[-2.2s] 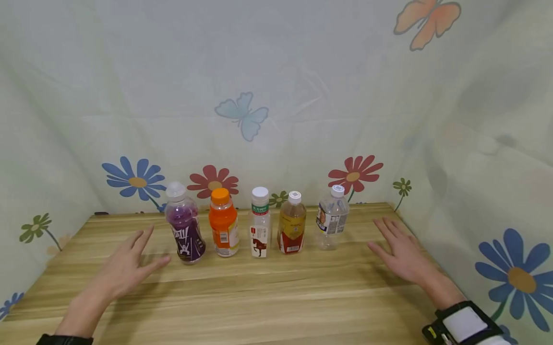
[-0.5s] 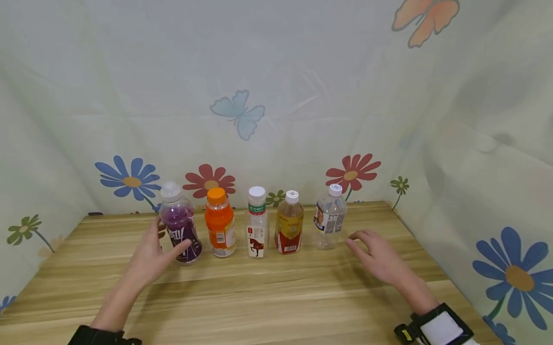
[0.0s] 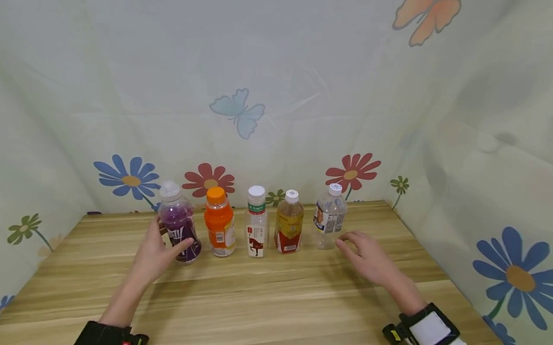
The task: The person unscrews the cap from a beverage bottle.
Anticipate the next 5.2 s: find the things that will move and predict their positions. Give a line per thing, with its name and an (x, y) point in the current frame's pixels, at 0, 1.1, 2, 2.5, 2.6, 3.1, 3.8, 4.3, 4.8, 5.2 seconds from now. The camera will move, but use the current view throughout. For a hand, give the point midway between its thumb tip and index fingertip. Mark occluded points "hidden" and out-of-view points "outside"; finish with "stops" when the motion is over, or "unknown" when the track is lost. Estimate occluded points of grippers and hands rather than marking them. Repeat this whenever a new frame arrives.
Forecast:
purple-label plastic bottle: (180, 227) (180, 230) (187, 234) (191, 238) (193, 239) (205, 241) (224, 243) (234, 243) (241, 246) (246, 248)
translucent white bottle cap: (170, 190) (175, 193) (202, 201) (214, 210) (217, 211) (235, 217) (254, 224) (265, 225) (274, 230) (280, 234)
left hand: (186, 222) (186, 222) (195, 228) (202, 233) (202, 234) (216, 238) (232, 241) (242, 242) (246, 246) (250, 248)
right hand: (339, 238) (328, 236) (319, 233) (314, 232) (312, 232) (308, 230) (292, 229) (283, 226) (277, 228) (279, 232)

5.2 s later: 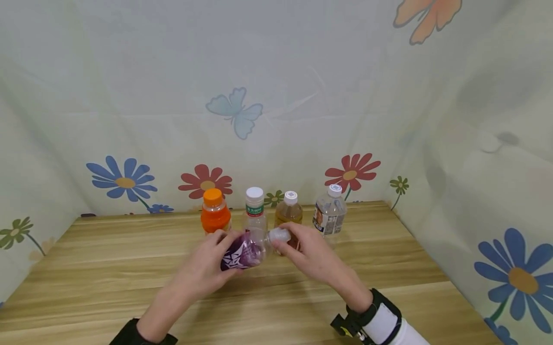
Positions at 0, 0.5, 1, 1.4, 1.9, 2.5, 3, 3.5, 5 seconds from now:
translucent white bottle cap: (279, 237) (284, 233) (287, 233) (290, 233) (291, 234) (291, 235) (290, 235) stops
right hand: (278, 234) (282, 231) (288, 233) (290, 235) (293, 234) (295, 235) (293, 234) (290, 235) (285, 235)

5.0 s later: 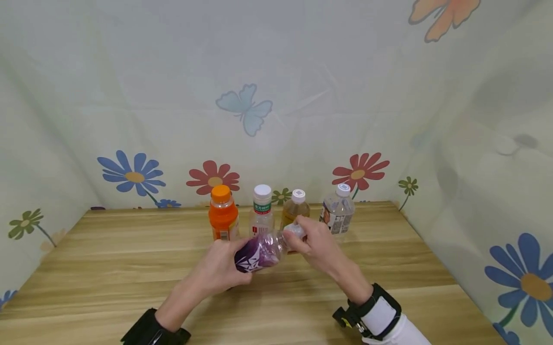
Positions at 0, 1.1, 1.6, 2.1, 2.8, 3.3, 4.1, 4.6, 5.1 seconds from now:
translucent white bottle cap: (294, 233) (291, 230) (291, 229) (293, 226) (292, 224) stops
right hand: (292, 233) (289, 230) (289, 229) (296, 217) (294, 222) (293, 222) (297, 214) (294, 219) (295, 219)

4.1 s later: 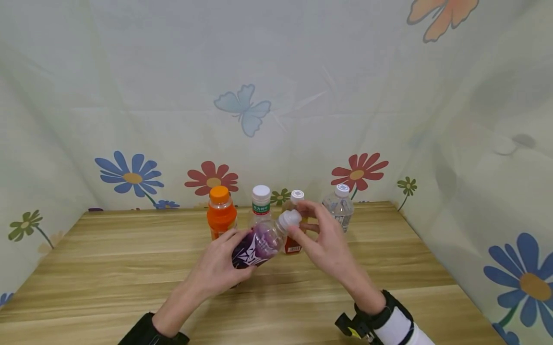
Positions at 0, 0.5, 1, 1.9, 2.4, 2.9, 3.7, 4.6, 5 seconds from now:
right hand: (296, 215) (293, 219) (294, 220) stops

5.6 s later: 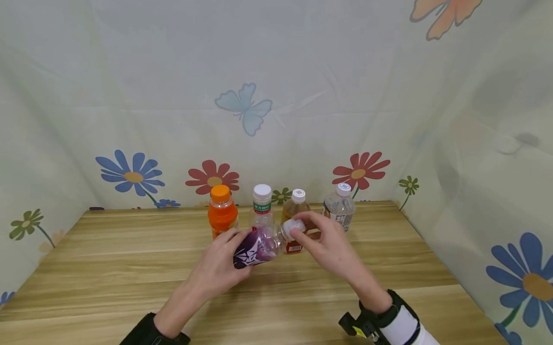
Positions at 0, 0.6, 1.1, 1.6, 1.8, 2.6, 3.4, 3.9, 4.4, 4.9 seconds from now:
purple-label plastic bottle: (257, 247) (256, 247) (256, 247) (256, 248) (256, 248) (255, 247) (254, 247) (248, 241) (244, 237) (231, 232)
translucent white bottle cap: (294, 228) (293, 227) (292, 227) (294, 228) (295, 228) (294, 229) (294, 228) (299, 224) (290, 236) (284, 250)
left hand: (257, 247) (257, 247) (258, 248) (258, 248) (257, 248) (256, 247) (254, 247) (251, 243) (245, 240) (237, 235)
right hand: (296, 225) (296, 226) (294, 226) (296, 222) (296, 224) (294, 228) (297, 229) (300, 225) (292, 236) (286, 249)

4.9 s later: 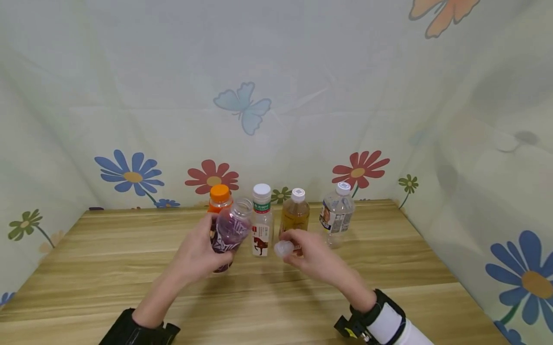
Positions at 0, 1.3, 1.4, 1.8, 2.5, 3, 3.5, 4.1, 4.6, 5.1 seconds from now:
purple-label plastic bottle: (231, 232) (185, 219) (182, 218) (176, 218) stops
translucent white bottle cap: (283, 249) (277, 270) (276, 273) (274, 275) (268, 271) stops
left hand: (236, 234) (192, 214) (188, 214) (181, 214) (184, 215) (182, 215) (183, 212) (179, 205) (181, 204) (187, 205)
right hand: (285, 248) (278, 269) (277, 270) (275, 272) (271, 270) (271, 267) (279, 255) (277, 224) (273, 206) (268, 199)

